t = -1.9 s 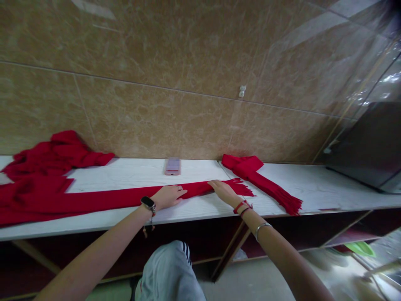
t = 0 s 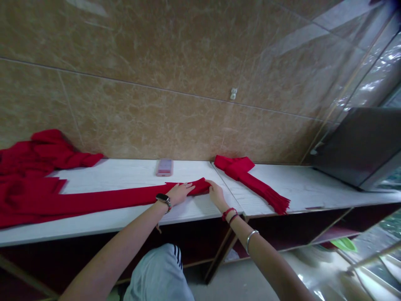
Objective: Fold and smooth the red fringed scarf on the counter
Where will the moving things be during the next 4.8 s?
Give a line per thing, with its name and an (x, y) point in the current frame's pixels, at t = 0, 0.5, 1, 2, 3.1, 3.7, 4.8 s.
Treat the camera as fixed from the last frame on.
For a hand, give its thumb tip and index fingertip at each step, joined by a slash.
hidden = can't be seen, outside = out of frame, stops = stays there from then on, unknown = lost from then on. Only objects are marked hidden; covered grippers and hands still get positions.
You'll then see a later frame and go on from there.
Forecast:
left hand: (184, 192)/(196, 186) (184, 192)/(196, 188) (189, 189)/(190, 185) (204, 199)/(203, 187) (195, 194)/(198, 193) (201, 198)/(199, 193) (191, 198)/(199, 196)
right hand: (211, 187)/(204, 178) (209, 190)/(202, 183) (211, 194)/(204, 184) (209, 186)/(205, 177) (214, 196)/(205, 192) stops

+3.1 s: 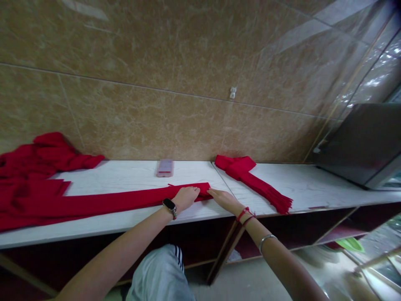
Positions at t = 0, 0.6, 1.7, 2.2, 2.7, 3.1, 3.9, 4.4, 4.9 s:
long red fringed scarf: (108, 202) (108, 202) (108, 203) (108, 203) (111, 201) (116, 196) (117, 196) (109, 198) (115, 200)
left hand: (195, 195)/(199, 194) (201, 198)/(199, 194) (192, 199)/(200, 196) (193, 200)/(195, 191) (174, 195)/(175, 187) (175, 190)/(178, 183) (179, 191)/(181, 184) (149, 184)/(151, 177) (47, 199)/(42, 199)
right hand: (214, 197)/(206, 193) (212, 195)/(209, 194) (215, 196)/(207, 194) (203, 188)/(200, 182) (211, 189)/(207, 182) (213, 182)/(209, 177) (209, 185)/(205, 180) (189, 185)/(185, 178) (148, 203)/(142, 197)

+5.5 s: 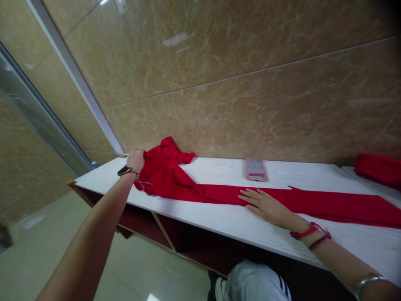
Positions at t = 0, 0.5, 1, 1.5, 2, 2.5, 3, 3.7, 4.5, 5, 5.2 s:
long red fringed scarf: (213, 194) (211, 193) (207, 193) (196, 190) stops
left hand: (143, 157)/(147, 154) (179, 185)/(193, 183) (179, 196)/(186, 197) (223, 203)/(226, 190) (227, 194)/(232, 189) (230, 197)/(236, 187) (230, 197)/(235, 186) (230, 195)/(236, 186) (231, 194)/(235, 185) (249, 187)/(245, 188) (254, 185)/(249, 186)

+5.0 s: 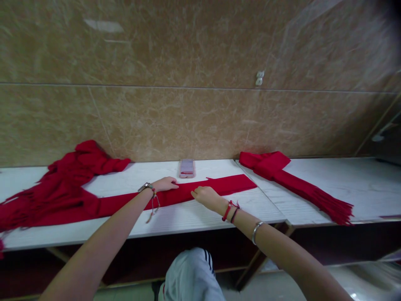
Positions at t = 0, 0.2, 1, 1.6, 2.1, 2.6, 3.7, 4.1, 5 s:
long red fringed scarf: (122, 202) (123, 202) (126, 202) (127, 202) (167, 181) (173, 195) (170, 195) stops
left hand: (179, 187)/(177, 189) (183, 185)/(180, 186) (180, 185)/(181, 185) (179, 185)/(179, 187) (198, 150)/(198, 152) (241, 171)/(238, 167) (230, 189)/(229, 180) (226, 189)/(229, 181) (218, 182)/(226, 178)
right hand: (197, 197)/(194, 196) (196, 194)/(194, 193) (194, 194)/(193, 195) (190, 193)/(190, 194) (215, 163)/(208, 158) (254, 178)/(244, 173) (252, 182)/(242, 178) (254, 183)/(244, 178) (248, 182)/(242, 179)

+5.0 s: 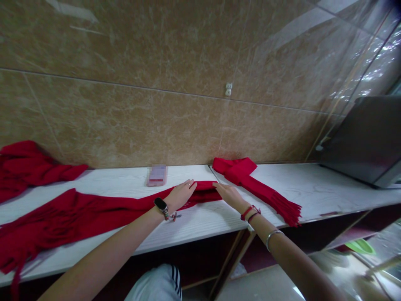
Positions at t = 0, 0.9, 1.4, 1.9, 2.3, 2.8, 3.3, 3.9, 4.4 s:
long red fringed scarf: (130, 209) (129, 210) (126, 211) (129, 212) (126, 216) (123, 216) (120, 218) (119, 218) (117, 217)
left hand: (188, 191)/(197, 186) (197, 199)/(200, 190) (183, 197)/(184, 188) (106, 206)/(110, 193) (69, 217)/(68, 199) outside (48, 219)/(70, 196) outside/(27, 202) outside/(3, 211)
right hand: (218, 189)/(212, 187) (207, 189)/(205, 181) (213, 191)/(207, 186) (166, 207)/(161, 199) (165, 210)/(159, 204) stops

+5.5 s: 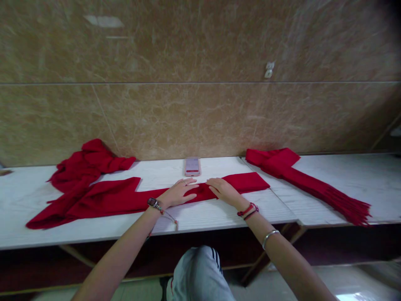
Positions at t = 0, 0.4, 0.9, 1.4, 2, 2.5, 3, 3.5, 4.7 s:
long red fringed scarf: (147, 199) (156, 198) (155, 199) (154, 198) (155, 200) (151, 198) (149, 197) (148, 199) (175, 197)
left hand: (197, 195)/(200, 187) (205, 192)/(209, 184) (203, 193)/(205, 183) (199, 191)/(199, 188) (195, 185)/(197, 176) (185, 185)/(184, 179) (181, 198)/(185, 187) (179, 198)/(179, 186) (163, 205)/(169, 200)
right hand: (210, 186)/(204, 183) (224, 183)/(223, 178) (209, 192)/(204, 185) (224, 179)/(220, 174) (217, 184)/(211, 179) (212, 190)/(207, 183) (218, 187)/(211, 181) (187, 196)/(184, 187) (191, 192)/(188, 186)

